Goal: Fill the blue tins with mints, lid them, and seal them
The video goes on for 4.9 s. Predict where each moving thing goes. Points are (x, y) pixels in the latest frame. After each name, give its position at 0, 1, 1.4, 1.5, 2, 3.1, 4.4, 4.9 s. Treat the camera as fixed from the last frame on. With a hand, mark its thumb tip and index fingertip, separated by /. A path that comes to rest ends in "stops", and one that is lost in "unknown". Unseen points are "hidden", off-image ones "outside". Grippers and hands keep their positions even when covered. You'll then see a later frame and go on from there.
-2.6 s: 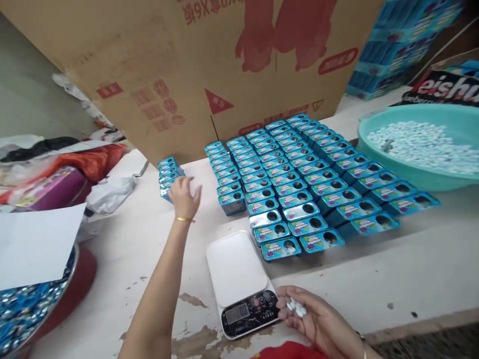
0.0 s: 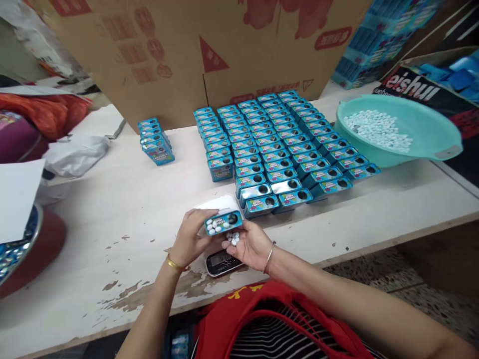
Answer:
blue mint tin: (224, 223) (215, 221) (216, 218) (213, 218) (216, 214) stops
handful of white mints: (233, 238) (238, 241) (241, 237) (248, 238) (270, 249) (279, 267) (290, 274) (283, 267)
left hand: (216, 229)/(219, 212) (212, 237)/(224, 236) (212, 229)/(214, 214) (213, 225)/(210, 209) (213, 236)/(204, 218) (246, 241)/(251, 236) (285, 278)/(285, 278) (276, 268)/(279, 263)
right hand: (232, 224)/(222, 226) (229, 228)/(219, 226) (235, 227)/(226, 227) (242, 228)/(233, 228) (263, 238)/(250, 236) (270, 254)/(259, 251) (275, 257)/(267, 255) (270, 251)/(267, 249)

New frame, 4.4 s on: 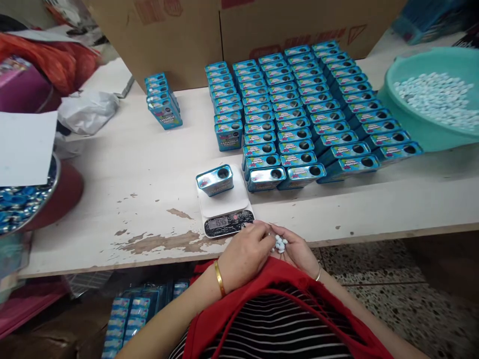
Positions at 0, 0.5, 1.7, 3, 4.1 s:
blue mint tin: (166, 114) (166, 114) (166, 114) (166, 114) (175, 189)
handful of white mints: (280, 243) (274, 236) (275, 217) (243, 222) (213, 218)
left hand: (273, 245)/(274, 246) (266, 235)/(270, 231) (199, 122)/(193, 109) (222, 225)/(225, 217) (173, 200)/(147, 177)
right hand: (268, 226)/(260, 224) (263, 220)/(261, 218) (267, 206)/(263, 203) (237, 210)/(229, 207) (207, 206)/(197, 206)

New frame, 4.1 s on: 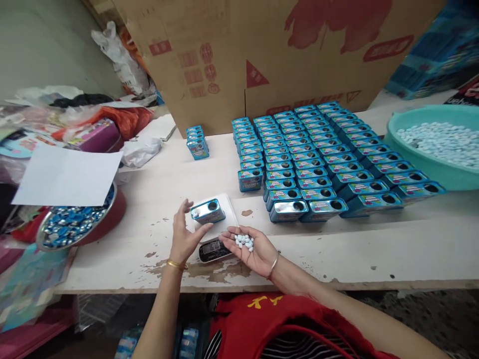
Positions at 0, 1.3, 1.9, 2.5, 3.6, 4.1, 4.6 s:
handful of white mints: (244, 241) (251, 232) (266, 253) (260, 248) (267, 252) (261, 247) (259, 242)
left hand: (210, 222)/(191, 201) (211, 216)/(203, 204) (264, 263)/(268, 258) (252, 250)/(257, 248) (263, 255)/(266, 258) (252, 247)/(255, 248) (202, 207)/(203, 203)
right hand: (238, 230)/(230, 229) (247, 220)/(241, 216) (257, 240)/(249, 235) (252, 235)/(246, 229) (258, 239)/(250, 234) (254, 234)/(247, 228) (258, 231)/(249, 226)

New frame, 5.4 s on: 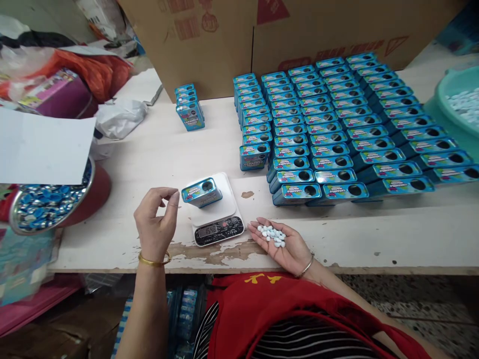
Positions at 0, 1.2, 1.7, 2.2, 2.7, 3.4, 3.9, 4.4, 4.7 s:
blue mint tin: (191, 117) (181, 111) (210, 189) (203, 191) stops
handful of white mints: (272, 235) (267, 229) (270, 239) (280, 260) (272, 266) (248, 231) (245, 218) (267, 244) (264, 240)
left hand: (177, 195)/(179, 195) (189, 112)/(189, 112) (210, 189)/(204, 192) (273, 264)/(275, 256) (262, 265)/(267, 263) (235, 225)/(243, 225) (212, 193)/(215, 188) (256, 237)/(261, 231) (253, 236)/(258, 232)
right hand: (269, 224)/(260, 219) (260, 216)/(255, 217) (264, 226)/(252, 224) (268, 238)/(264, 238) (260, 246)/(258, 242) (242, 212)/(237, 207) (242, 201)/(232, 194) (258, 225)/(258, 222) (256, 223)/(254, 218)

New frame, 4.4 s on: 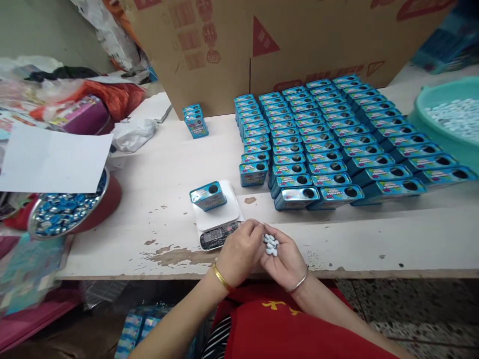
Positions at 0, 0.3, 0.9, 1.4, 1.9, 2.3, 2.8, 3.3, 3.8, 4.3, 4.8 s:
blue mint tin: (208, 196) (208, 196) (208, 196) (208, 196) (208, 196) (208, 197) (209, 197) (210, 195) (241, 182) (254, 181) (254, 181)
blue mint tin: (197, 127) (197, 127) (197, 127) (197, 127) (197, 127) (197, 127) (197, 127) (197, 127) (197, 127) (191, 119) (197, 144)
handful of white mints: (270, 244) (268, 240) (263, 238) (288, 258) (285, 258) (273, 254) (270, 254) (269, 251) (282, 247) (284, 243) (287, 240)
left hand: (260, 238)/(264, 233) (256, 235)/(261, 231) (218, 197)/(222, 196) (286, 261)/(287, 264) (285, 262)/(284, 265) (198, 200)/(195, 194) (203, 197)/(202, 197) (247, 228)/(248, 211) (245, 189)/(245, 176) (200, 122)/(193, 112) (198, 140)/(194, 143)
right hand: (261, 227)/(261, 223) (259, 225)/(257, 219) (259, 223)/(250, 219) (274, 239)/(264, 231) (270, 239)/(260, 233) (267, 238)/(259, 233) (265, 238)/(256, 233) (264, 234)/(255, 232) (275, 230)/(270, 230) unknown

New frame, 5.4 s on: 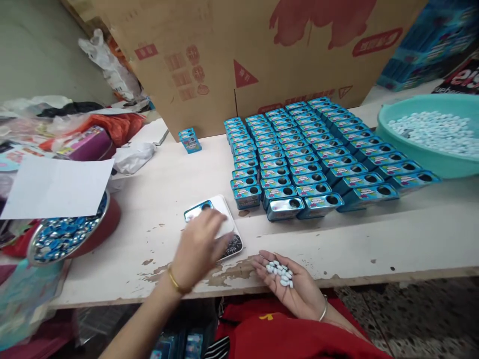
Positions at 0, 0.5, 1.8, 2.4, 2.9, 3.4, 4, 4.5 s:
blue mint tin: (198, 211) (198, 211) (207, 225) (205, 216) stops
handful of white mints: (281, 272) (282, 283) (236, 240) (246, 238) (260, 258) (268, 263) (252, 253) (271, 267)
left hand: (235, 235)/(231, 225) (268, 280)/(274, 282) (209, 237)/(221, 233) (209, 223)/(200, 211) (252, 267)/(254, 250) (260, 267)/(266, 266) (204, 210)/(205, 211) (267, 265)/(271, 255)
right hand: (271, 257)/(263, 253) (269, 262)/(267, 259) (230, 223)/(225, 218) (242, 224)/(237, 219) (255, 241)/(245, 236) (260, 247)/(254, 241) (248, 239)/(240, 234) (259, 248)/(254, 244)

